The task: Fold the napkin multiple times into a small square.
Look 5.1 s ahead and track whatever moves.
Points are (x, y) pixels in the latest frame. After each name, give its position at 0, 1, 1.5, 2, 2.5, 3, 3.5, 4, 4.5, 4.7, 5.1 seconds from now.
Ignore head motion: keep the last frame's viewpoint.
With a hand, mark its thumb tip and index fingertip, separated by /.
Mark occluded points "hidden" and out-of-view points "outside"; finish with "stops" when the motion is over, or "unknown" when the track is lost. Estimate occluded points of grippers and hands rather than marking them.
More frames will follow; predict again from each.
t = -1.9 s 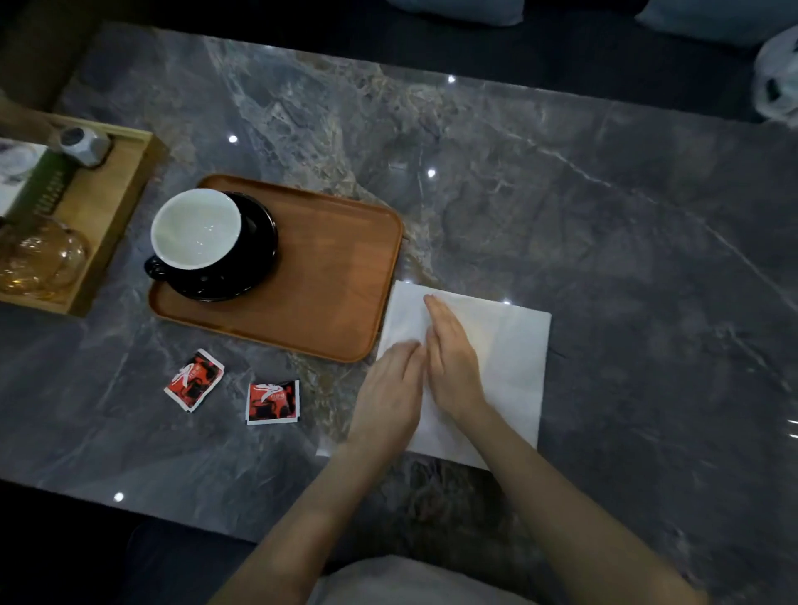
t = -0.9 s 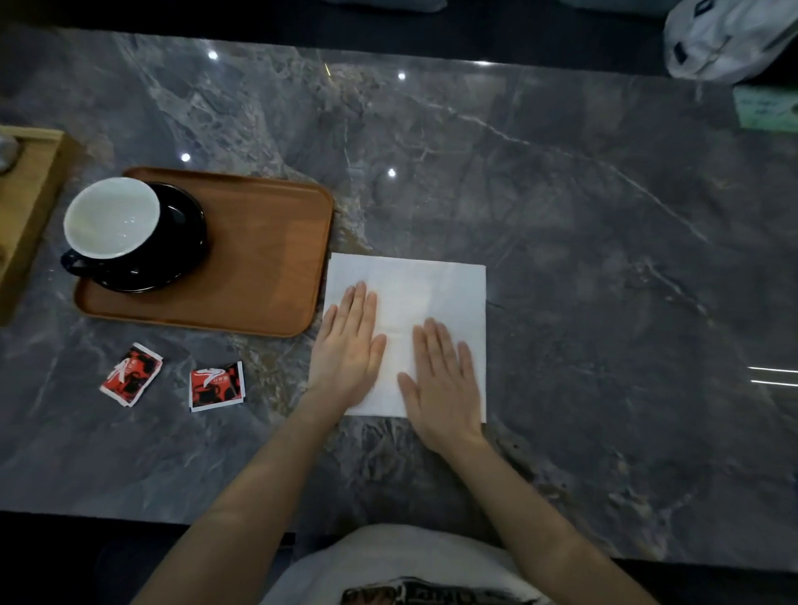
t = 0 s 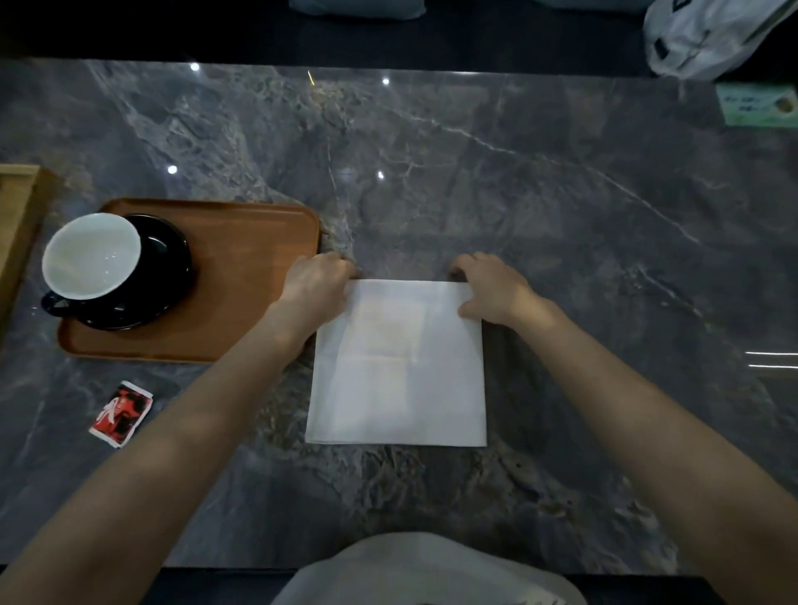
white paper napkin: (399, 362) (398, 389) (397, 406) stops
left hand: (340, 280)/(357, 265) (300, 345)/(332, 316) (311, 439)/(343, 409) (314, 451)/(332, 406) (422, 409)/(413, 355) (393, 410)/(385, 357) (355, 408)/(341, 364) (358, 405)/(343, 364) (359, 410)/(345, 369) (409, 407)/(398, 360) (404, 401)/(395, 351)
right hand: (466, 306)/(458, 273) (483, 336)/(471, 323) (482, 432)/(456, 395) (456, 441)/(453, 397) (396, 392)/(395, 351) (376, 398)/(384, 348) (430, 403)/(452, 349) (376, 413)/(390, 358) (473, 395)/(479, 350) (473, 389)/(492, 345) (477, 395)/(488, 349)

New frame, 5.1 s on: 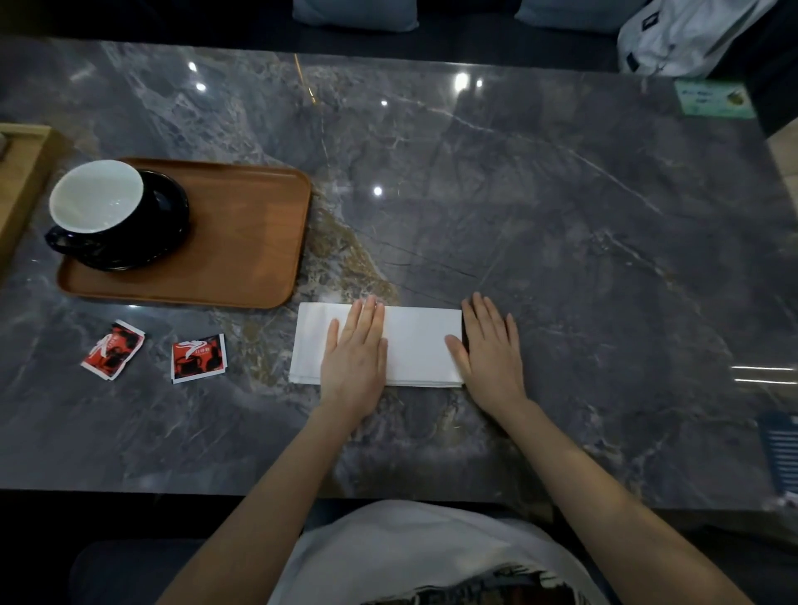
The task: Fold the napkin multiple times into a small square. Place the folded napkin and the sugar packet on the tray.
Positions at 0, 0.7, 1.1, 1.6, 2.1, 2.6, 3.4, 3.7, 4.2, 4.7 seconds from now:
white paper napkin: (378, 346) (374, 343) (358, 342) (334, 336) (329, 345) (334, 345) (339, 341) (341, 341) (337, 342) (292, 315)
left hand: (384, 336)/(378, 298) (385, 336)/(374, 297) (440, 374)/(400, 318) (339, 345)/(315, 323) (292, 351)/(305, 372) (294, 354)/(274, 367) (313, 351)/(296, 312) (314, 352)/(297, 313) (312, 353)/(289, 312) (264, 318)/(280, 304)
right hand: (453, 333)/(466, 300) (440, 299)/(437, 288) (410, 285)/(399, 291) (342, 272)/(331, 274) (307, 290)/(311, 295) (308, 306)/(315, 311) (337, 342)/(362, 300) (332, 369)/(349, 339) (350, 342)/(382, 308) (294, 290)/(311, 271)

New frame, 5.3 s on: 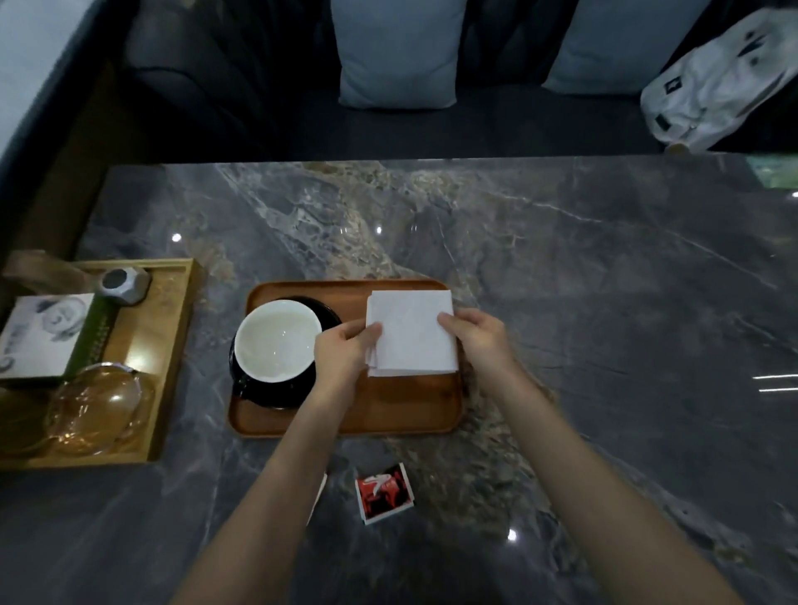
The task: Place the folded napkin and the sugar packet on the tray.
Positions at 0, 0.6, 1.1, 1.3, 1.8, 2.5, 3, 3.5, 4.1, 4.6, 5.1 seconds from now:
white paper napkin: (411, 332) (409, 318) stops
red and black sugar packet: (302, 497) (302, 497) (302, 497) (302, 497) (302, 497) (300, 494) (323, 462) (403, 392) (412, 405) hidden hidden
red and black sugar packet: (384, 493) (384, 493) (384, 493) (384, 493) (384, 493) (383, 496) (397, 476) (437, 400) (421, 407) stops
left hand: (378, 324)/(371, 322) (373, 308)/(376, 318) (396, 326)/(373, 299) (385, 360)/(384, 346) (307, 484)/(303, 458) (299, 507)/(283, 480) (317, 456)/(323, 438) (401, 378)/(404, 370) (407, 379)/(413, 375) (406, 388)/(402, 396) (406, 383)/(406, 379)
right hand: (438, 316)/(440, 317) (437, 297)/(441, 300) (442, 304)/(449, 296) (417, 341)/(414, 332) (386, 479)/(385, 467) (390, 495)/(382, 461) (406, 467)/(402, 461) (448, 392)/(442, 384) (424, 400)/(419, 387) (423, 395)/(419, 381) (431, 383)/(427, 367)

